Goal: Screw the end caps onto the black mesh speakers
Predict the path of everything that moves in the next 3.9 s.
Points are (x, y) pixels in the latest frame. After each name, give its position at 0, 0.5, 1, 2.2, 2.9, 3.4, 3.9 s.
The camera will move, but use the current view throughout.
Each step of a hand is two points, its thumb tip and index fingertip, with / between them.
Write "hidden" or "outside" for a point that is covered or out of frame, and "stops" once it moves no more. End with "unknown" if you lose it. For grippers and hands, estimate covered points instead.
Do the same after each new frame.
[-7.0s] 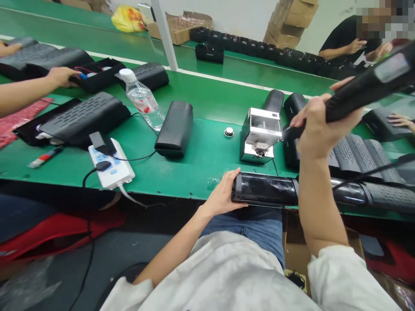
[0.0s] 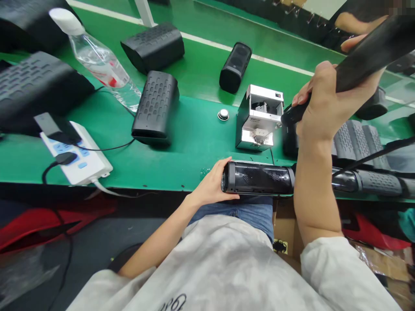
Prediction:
black electric screwdriver: hidden hidden (291, 100) hidden hidden (298, 111) (295, 125)

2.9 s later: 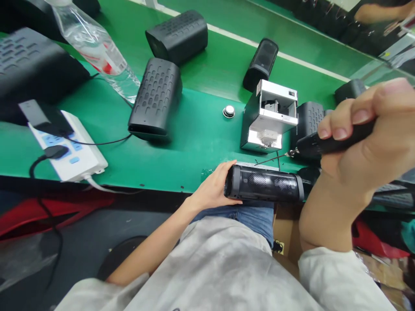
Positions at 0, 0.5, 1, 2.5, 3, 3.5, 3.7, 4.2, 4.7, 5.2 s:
black electric screwdriver: hidden (333, 118) (327, 136) hidden (386, 142) (394, 151) (384, 143) (378, 152) (411, 148) outside

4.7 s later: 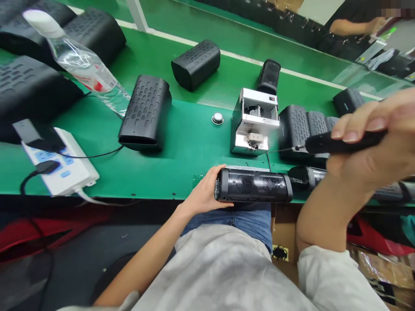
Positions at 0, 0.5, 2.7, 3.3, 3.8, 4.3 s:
black electric screwdriver: (363, 140) (360, 66) (400, 115) (349, 65) (332, 232) hidden
right hand: (405, 98)/(412, 107) (302, 85)/(327, 67) (365, 95)/(414, 72) (302, 67)/(325, 66) unknown

